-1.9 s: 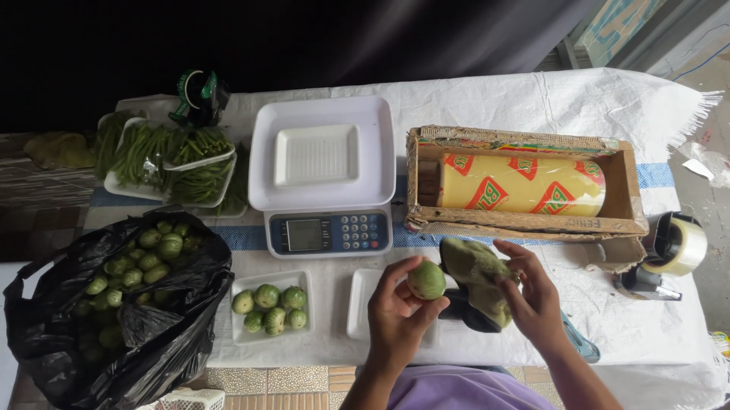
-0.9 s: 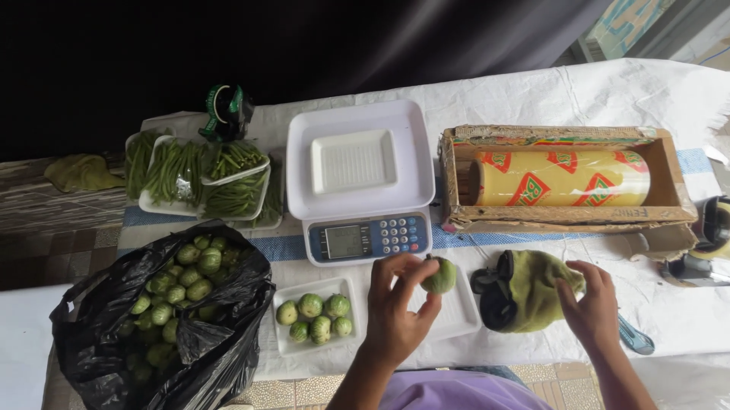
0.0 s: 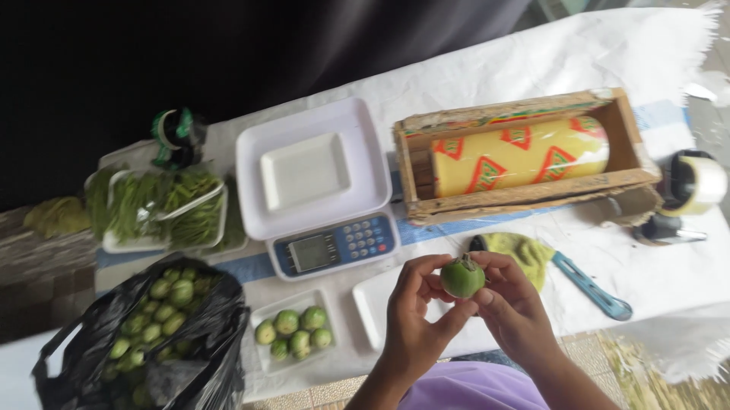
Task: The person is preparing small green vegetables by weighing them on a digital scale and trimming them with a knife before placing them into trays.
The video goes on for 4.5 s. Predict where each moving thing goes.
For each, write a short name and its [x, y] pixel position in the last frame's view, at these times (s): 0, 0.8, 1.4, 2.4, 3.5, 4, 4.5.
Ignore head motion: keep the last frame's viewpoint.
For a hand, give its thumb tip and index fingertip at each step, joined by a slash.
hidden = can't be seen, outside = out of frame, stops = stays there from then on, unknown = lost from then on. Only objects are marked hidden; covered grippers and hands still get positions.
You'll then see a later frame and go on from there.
small round green eggplant: [462, 277] [642, 244] [673, 247] [681, 259] [499, 290] [323, 281] [184, 285]
left hand: [475, 302]/[452, 262] [656, 251]/[623, 233] [654, 255]/[664, 228] [644, 258]/[670, 232] [495, 292]/[485, 264] [326, 295]/[315, 269] [196, 296]/[178, 277]
right hand: [482, 294]/[473, 261] [654, 270]/[657, 242] [691, 270]/[694, 243] [693, 281]/[692, 249] [532, 291]/[506, 276] [421, 318]/[406, 316] [399, 319]/[387, 315]

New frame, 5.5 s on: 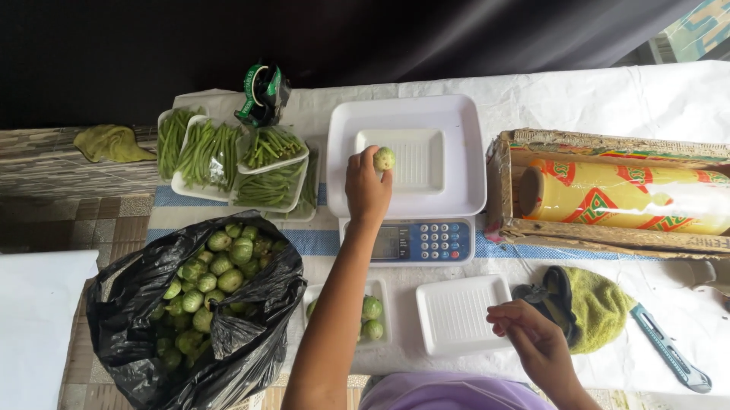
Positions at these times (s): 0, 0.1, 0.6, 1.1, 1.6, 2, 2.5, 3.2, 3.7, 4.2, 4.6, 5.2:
round green eggplant with brown stem: hidden hidden hidden hidden hidden hidden [180, 299] [129, 380] hidden hidden hidden hidden
larger round green eggplant: hidden hidden hidden hidden hidden hidden hidden hidden hidden [174, 313] [139, 377] [199, 372]
left hand: [386, 171]/[377, 148] [386, 172]/[377, 147] [390, 171]/[376, 142] [381, 218]/[380, 218] [321, 329]/[330, 334] [162, 330]/[152, 316] [185, 301]/[172, 293] [125, 405]/[104, 372] [198, 309]/[190, 290] [175, 318]/[169, 298] outside/[118, 358] outside/[147, 358]
right hand: [506, 321]/[489, 317] [506, 320]/[489, 314] [502, 320]/[487, 313] [492, 320]/[476, 314] [397, 335]/[383, 335] [254, 342]/[249, 327] [253, 324]/[227, 338] [159, 381]/[144, 364] [257, 356]/[242, 345] [249, 352]/[240, 342] [165, 371]/[166, 377] [241, 366]/[221, 321]

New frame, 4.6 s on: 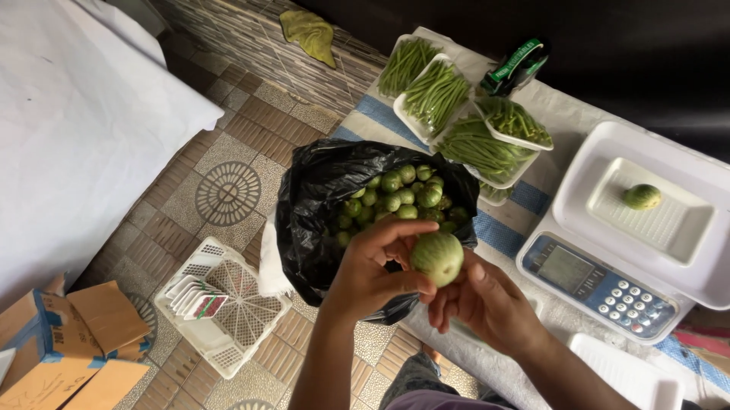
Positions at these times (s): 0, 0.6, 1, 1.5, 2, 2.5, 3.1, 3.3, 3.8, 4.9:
larger round green eggplant: [437, 259] [552, 295] [700, 354] outside outside outside outside outside outside outside
left hand: [433, 288]/[433, 231] [531, 301]/[534, 255] outside/[688, 311] outside outside outside outside outside outside outside
right hand: [475, 270]/[432, 271] [567, 313]/[541, 257] [711, 396]/[723, 331] outside outside outside outside outside outside outside

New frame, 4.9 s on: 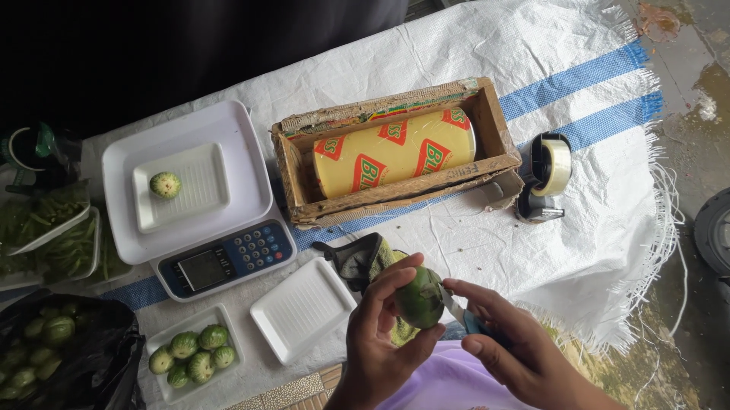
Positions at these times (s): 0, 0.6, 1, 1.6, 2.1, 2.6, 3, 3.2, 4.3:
blue utility knife: [473, 323] [475, 323] [474, 317] [470, 322] [458, 324] [456, 321] [454, 320] [451, 319] [449, 316]
larger round green eggplant: [419, 297] [421, 296] [421, 296] [417, 305] [408, 312] [408, 304] [409, 301] [409, 307] [403, 307]
left hand: [443, 330]/[414, 276] [443, 331]/[415, 274] [444, 327]/[416, 277] [425, 336]/[421, 267] [408, 318]/[436, 307] [410, 308]/[427, 281] [418, 327]/[420, 275] [413, 317]/[431, 292] [435, 325]/[393, 274]
right hand: [466, 341]/[445, 284] [472, 342]/[447, 284] [467, 334]/[447, 282] [461, 344]/[445, 293] [451, 349]/[434, 306] [449, 345]/[435, 298] [449, 344]/[435, 297] [444, 342]/[434, 299] [439, 335]/[414, 279]

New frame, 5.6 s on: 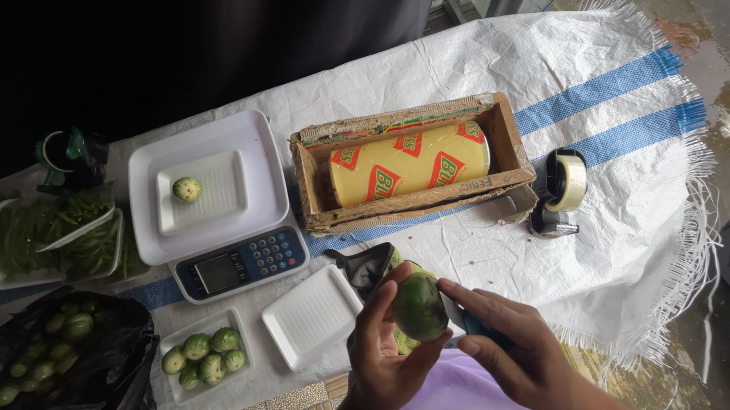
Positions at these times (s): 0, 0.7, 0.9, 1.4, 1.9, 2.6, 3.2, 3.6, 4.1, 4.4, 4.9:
blue utility knife: [471, 322] [468, 327] [466, 329] [456, 322] [449, 313] [443, 309] [464, 302] [451, 323] [444, 318] [431, 318] [376, 318]
larger round green eggplant: [420, 306] [419, 310] [416, 313] [413, 313] [409, 309] [395, 297] [398, 286] [396, 279] [388, 281] [377, 288] [304, 303]
left hand: [448, 336]/[391, 287] [404, 324]/[436, 280] [405, 322]/[437, 286] [396, 294]/[436, 290] [389, 281]/[431, 292] [398, 290]/[417, 276] [404, 310]/[399, 264] [400, 303]/[396, 267] [396, 304]/[389, 270] [387, 308]/[378, 274] [327, 323]/[312, 292]
right hand: [465, 345]/[443, 282] [459, 352]/[438, 283] [457, 351]/[429, 295] [447, 348]/[425, 293] [438, 334]/[424, 288] [429, 328]/[415, 273] [453, 315]/[437, 247] [437, 348]/[423, 277] [431, 341]/[425, 288] [418, 340]/[415, 294] [364, 339]/[368, 303]

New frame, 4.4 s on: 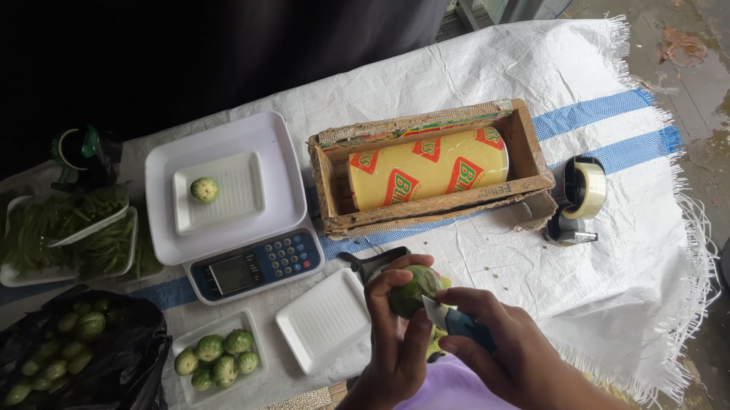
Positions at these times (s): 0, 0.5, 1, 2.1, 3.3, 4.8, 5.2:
blue utility knife: [457, 322] [401, 321] [367, 319] [469, 252] [450, 257] hidden hidden
larger round green eggplant: [414, 292] [356, 302] [325, 323] [230, 188] [253, 173] stops
left hand: [421, 312]/[411, 277] [361, 326]/[345, 294] [330, 339]/[317, 316] [242, 194]/[205, 178] [279, 262]/[266, 250] outside outside
right hand: [445, 344]/[442, 298] [390, 342]/[394, 306] [356, 339]/[361, 308] [468, 257]/[466, 240] [452, 251]/[461, 241] [80, 383]/[72, 389] [39, 370]/[50, 338]

